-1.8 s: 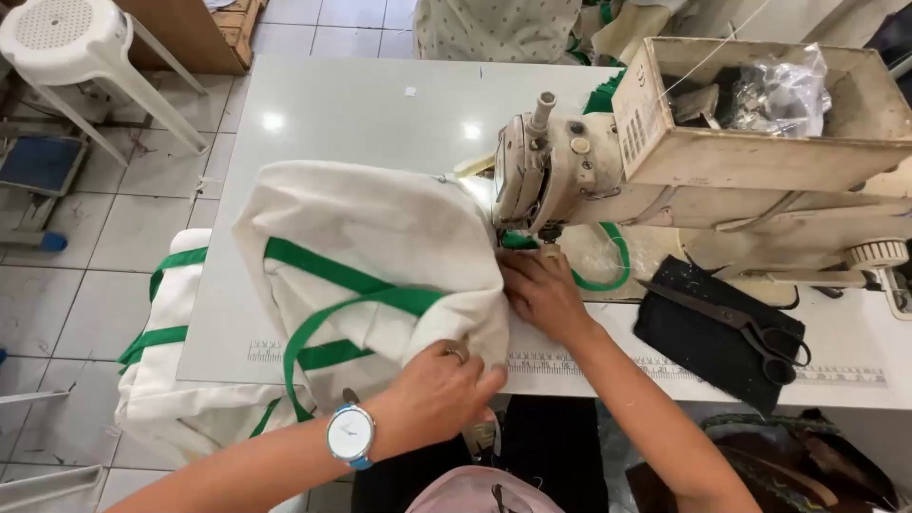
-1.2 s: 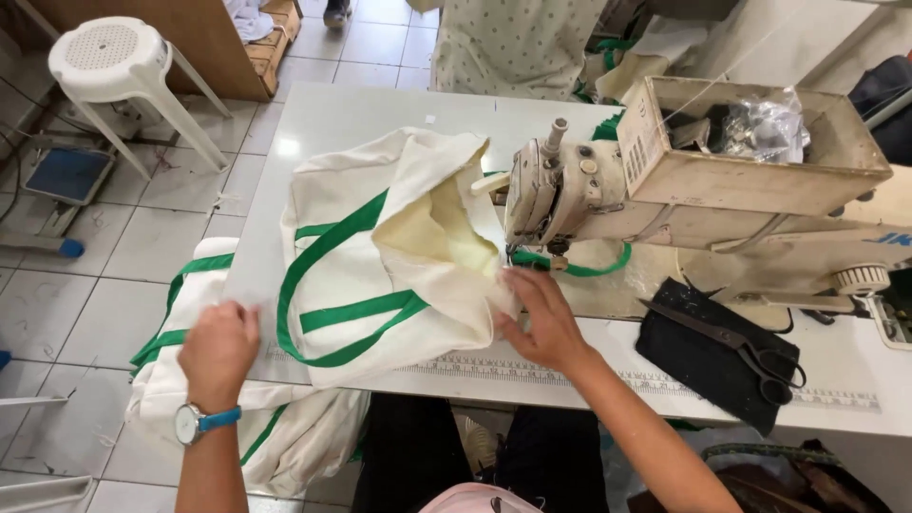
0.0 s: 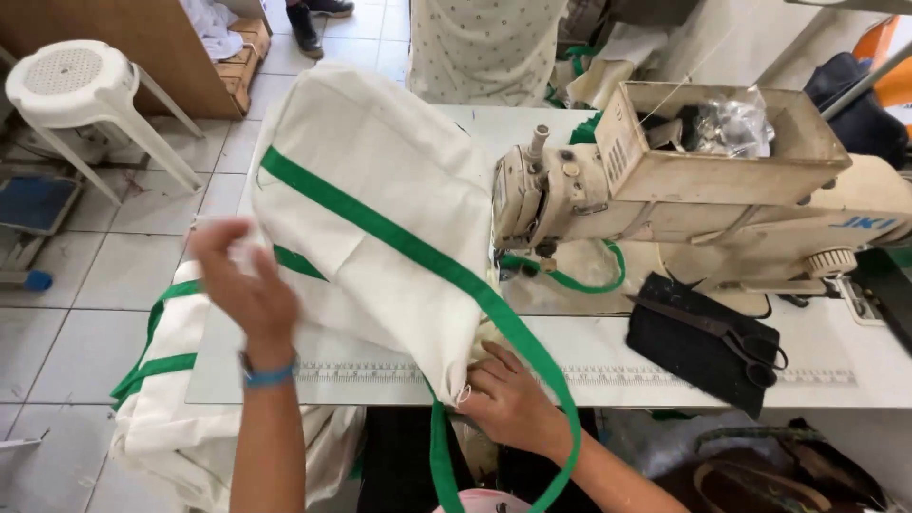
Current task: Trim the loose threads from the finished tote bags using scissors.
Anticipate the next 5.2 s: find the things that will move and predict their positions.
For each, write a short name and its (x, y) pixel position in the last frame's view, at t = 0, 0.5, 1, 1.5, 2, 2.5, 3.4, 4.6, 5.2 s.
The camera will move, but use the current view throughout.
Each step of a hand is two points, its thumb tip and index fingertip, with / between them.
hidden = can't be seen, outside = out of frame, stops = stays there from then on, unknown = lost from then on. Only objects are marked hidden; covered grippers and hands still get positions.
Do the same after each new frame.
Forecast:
white tote bag with green handles: (378, 228) (371, 245) (365, 241) (359, 309) (364, 303) (343, 297) (349, 293) (374, 287) (366, 281)
left hand: (250, 248)/(246, 229) (429, 363)/(426, 378) (490, 371)/(456, 342) (461, 461)/(448, 389) (407, 431)/(413, 428) (379, 415)/(401, 374) (487, 403)/(477, 402) (470, 352)/(489, 342) (475, 346)/(498, 333)
right hand: (454, 397)/(456, 398) (467, 409)/(466, 410) (457, 413)/(456, 414) (467, 416)/(456, 418) (476, 396)/(459, 402) (466, 388)/(462, 382) (499, 396)/(484, 388) (494, 379)/(483, 371) (501, 370)/(491, 365)

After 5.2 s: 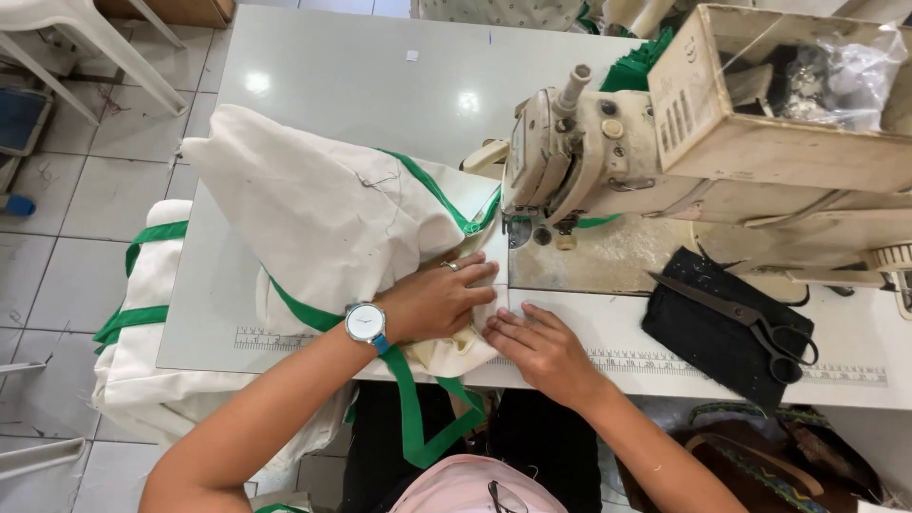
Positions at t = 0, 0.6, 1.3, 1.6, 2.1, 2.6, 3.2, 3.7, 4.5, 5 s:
white tote bag with green handles: (349, 235) (355, 206) (358, 174) (358, 175) (356, 171) (367, 181) (349, 324) (354, 339) (358, 291) (351, 274)
left hand: (469, 311)/(495, 298) (474, 272)/(494, 261) (460, 184)/(468, 189) (464, 165)/(470, 176) (475, 144)/(465, 155) (415, 325)/(399, 256) (460, 447)/(418, 444) (479, 455)/(435, 452) (482, 305)/(500, 298) (483, 289)/(488, 277)
right hand: (495, 343)/(484, 337) (503, 303)/(490, 297) (505, 278)/(487, 266) (503, 278)/(488, 264) (497, 274)/(488, 255) (500, 280)/(497, 279) (506, 297)/(495, 275) (506, 359)/(489, 344) (495, 355)/(488, 340) (498, 337)/(490, 319)

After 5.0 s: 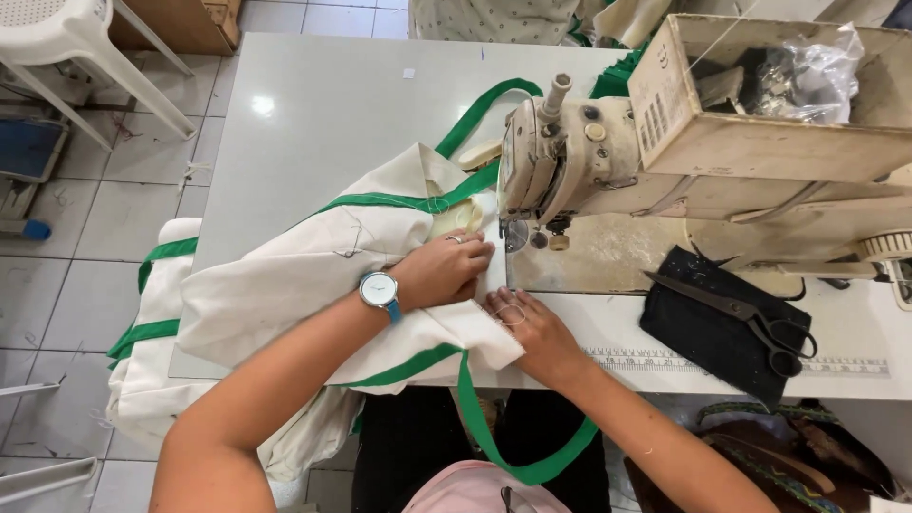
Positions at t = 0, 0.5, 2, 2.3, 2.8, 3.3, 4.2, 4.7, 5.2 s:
white tote bag with green handles: (349, 271) (360, 254) (375, 327) (380, 334) (374, 322) (381, 281) (392, 275) (397, 261) (385, 235)
left hand: (477, 283)/(481, 272) (476, 259)/(485, 241) (512, 463)/(473, 455) (503, 443)/(470, 448) (500, 454)/(463, 452) (473, 351)/(494, 316) (496, 343)/(501, 301) (501, 323)/(490, 288) (495, 284)/(491, 250)
right hand: (493, 328)/(484, 311) (497, 298)/(489, 281) (501, 357)/(483, 339) (486, 387)/(503, 318) (510, 368)/(494, 354) (505, 367)/(491, 352) (505, 362)/(502, 354) (513, 344)/(512, 337) (511, 301)/(507, 299)

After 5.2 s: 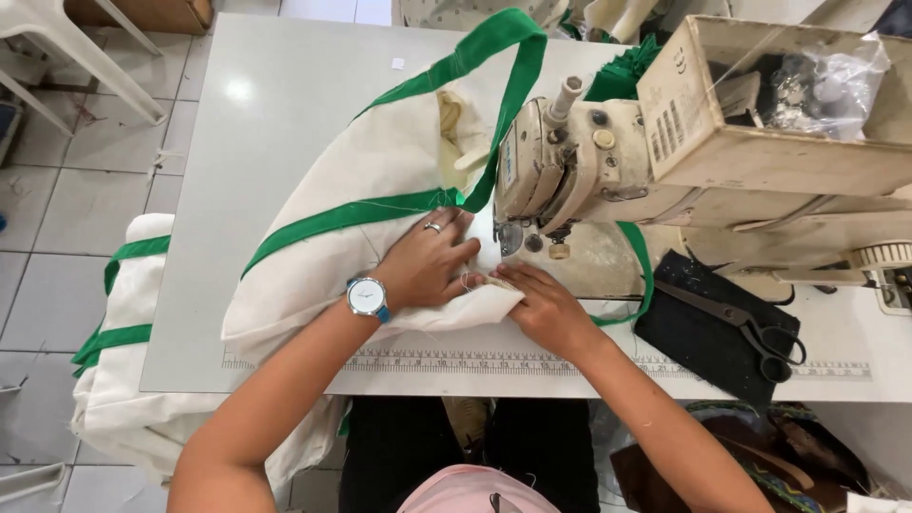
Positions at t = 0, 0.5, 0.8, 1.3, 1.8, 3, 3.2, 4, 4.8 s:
white tote bag with green handles: (370, 228) (378, 196) (391, 253) (394, 240) (402, 254) (390, 244) (387, 257) (402, 263) (399, 243)
left hand: (485, 279)/(480, 244) (453, 204)/(425, 178) (470, 415)/(456, 416) (470, 310)/(429, 272) (477, 383)/(469, 379) (98, 253)/(68, 232) (525, 360)/(525, 360) (495, 409)/(475, 389) (503, 327)/(489, 306)
right hand: (500, 297)/(496, 294) (501, 268)/(495, 273) (502, 287)/(485, 266) (495, 337)/(486, 326) (491, 330)/(490, 325) (496, 330)/(482, 321) (484, 339)/(490, 329) (488, 357)/(483, 352) (505, 354)/(499, 352)

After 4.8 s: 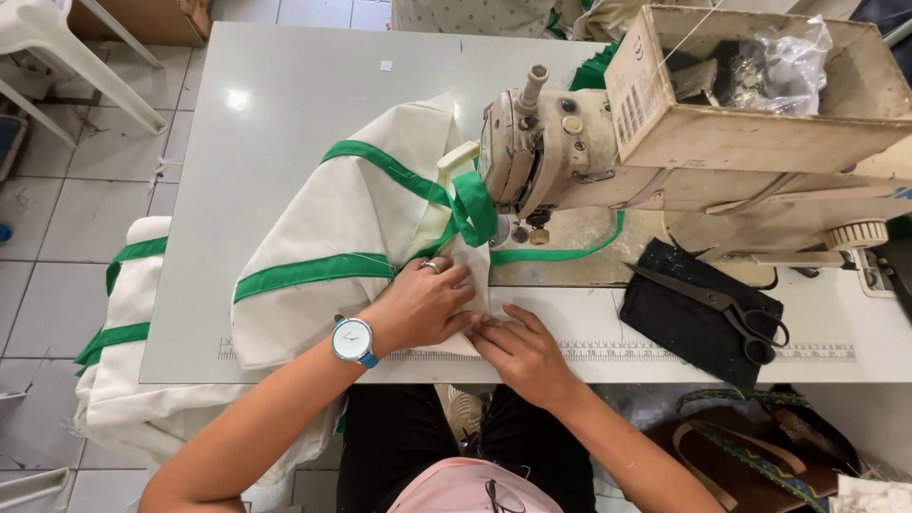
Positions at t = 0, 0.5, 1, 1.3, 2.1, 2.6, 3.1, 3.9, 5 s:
white tote bag with green handles: (370, 235) (367, 221) (365, 184) (355, 186) (357, 266) (404, 347) (385, 209) (373, 252) (377, 231)
left hand: (476, 316)/(463, 297) (478, 288)/(459, 270) (469, 235)/(459, 221) (446, 171)/(422, 117) (298, 144)/(290, 147) outside (342, 323)/(331, 301) (458, 314)/(473, 302) (471, 308)/(476, 300)
right hand: (474, 341)/(470, 339) (481, 310)/(479, 311) (484, 264)/(479, 264) (484, 258)/(476, 244) (484, 258)/(481, 252) (494, 317)/(463, 316) (468, 381)/(465, 380) (481, 387)/(480, 382) (496, 356)/(480, 348)

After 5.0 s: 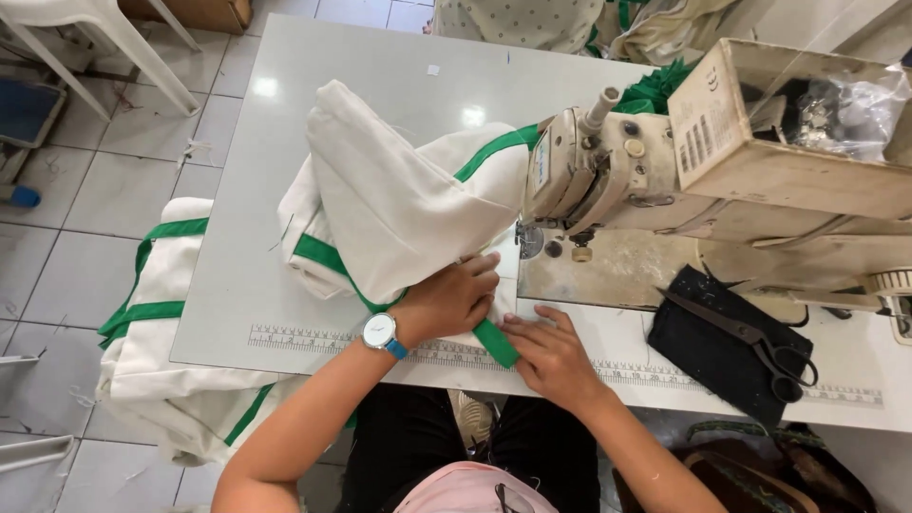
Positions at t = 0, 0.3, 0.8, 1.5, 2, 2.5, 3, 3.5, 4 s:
white tote bag with green handles: (406, 214) (414, 191) (419, 169) (423, 161) (426, 154) (421, 151) (403, 208) (409, 198) (407, 208)
left hand: (490, 297)/(495, 291) (497, 273)/(501, 266) (499, 239)/(507, 229) (539, 201)/(533, 184) (521, 190)/(516, 181) (518, 170)/(512, 177) (506, 342)/(484, 325) (529, 327)/(515, 285) (522, 306)/(523, 295)
right hand: (512, 346)/(496, 337) (520, 319)/(504, 308) (526, 289)/(514, 279) (529, 294)/(518, 281) (532, 281)/(520, 266) (530, 282)/(521, 263) (509, 304)/(509, 282) (543, 299)/(541, 296) (528, 302)/(532, 304)

